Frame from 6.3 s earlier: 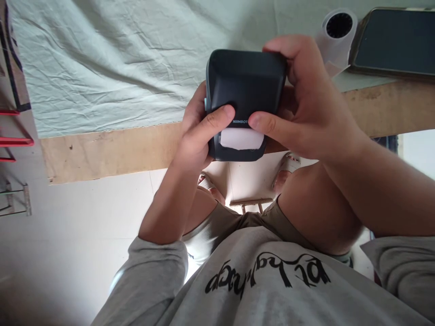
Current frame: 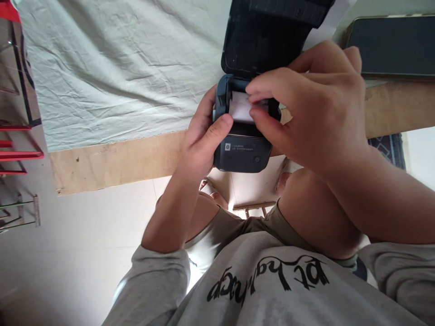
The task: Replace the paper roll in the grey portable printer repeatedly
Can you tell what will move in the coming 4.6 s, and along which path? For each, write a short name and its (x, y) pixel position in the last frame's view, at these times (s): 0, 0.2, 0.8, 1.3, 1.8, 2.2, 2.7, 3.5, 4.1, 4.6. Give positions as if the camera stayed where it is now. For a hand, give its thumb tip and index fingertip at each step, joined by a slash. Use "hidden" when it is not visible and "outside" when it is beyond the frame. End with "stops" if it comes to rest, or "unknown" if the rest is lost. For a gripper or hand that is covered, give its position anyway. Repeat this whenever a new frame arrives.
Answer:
grey portable printer: (245, 122) (248, 125) (244, 120) (245, 118) (243, 120) (244, 109) (239, 111) (241, 113) (248, 124) (237, 111)
white paper roll with wide black core: (246, 106) (250, 114) (246, 120) (248, 137) (245, 144) (245, 140) (240, 140) (245, 103) (253, 119) (265, 101)
left hand: (226, 119)/(238, 88) (228, 121)/(241, 87) (238, 139)/(230, 82) (238, 150)/(223, 78) (235, 128)/(227, 86) (208, 102)/(228, 78) (191, 92)/(231, 93) (203, 91)/(235, 92) (230, 107)/(250, 113) (195, 85)/(232, 97)
right hand: (258, 109)/(256, 94) (257, 117)/(250, 100) (258, 137)/(257, 119) (330, 59)/(314, 9) (249, 122)/(250, 78) (258, 116)/(253, 64) (259, 124)/(247, 63) (324, 40)/(321, 28) (257, 125)/(261, 98) unknown

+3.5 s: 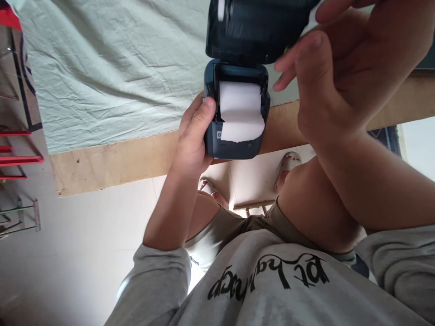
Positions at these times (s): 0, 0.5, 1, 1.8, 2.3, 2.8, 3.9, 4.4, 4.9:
grey portable printer: (237, 109) (242, 119) (232, 107) (233, 106) (234, 108) stops
white paper roll with narrow core: (314, 25) (314, 25) (314, 25) (314, 25) (304, 67) (316, 70) (318, 69) (284, 81) (229, 101)
white paper roll with wide black core: (240, 100) (248, 116) (260, 97) (278, 68) stops
left hand: (198, 88)/(230, 89) (224, 101)/(245, 109) (190, 82)/(227, 93) (197, 89)/(225, 87) (195, 91)/(221, 97) (191, 90)/(224, 94) (196, 81)/(232, 92) (189, 84)/(230, 95) (201, 90)/(227, 96)
right hand: (309, 34)/(308, 23) (252, 121)/(256, 95) unknown

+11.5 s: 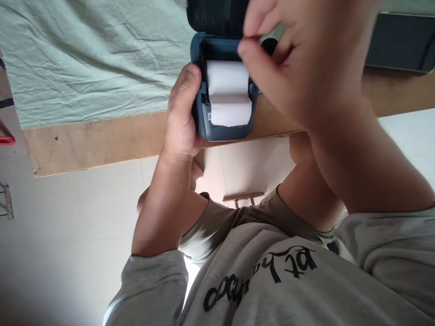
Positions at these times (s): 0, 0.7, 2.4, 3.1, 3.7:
white paper roll with narrow core: (228, 81) outside (315, 22) stops
white paper roll with wide black core: (269, 47) (269, 47) (280, 89) (279, 93) (238, 64)
left hand: (189, 51)/(207, 77) (187, 60)/(216, 64) (170, 58)/(219, 65) unknown
right hand: (248, 42)/(248, 35) (350, 1)/outside (275, 105)/(270, 79) (266, 115)/(264, 79) (250, 82)/(235, 53)

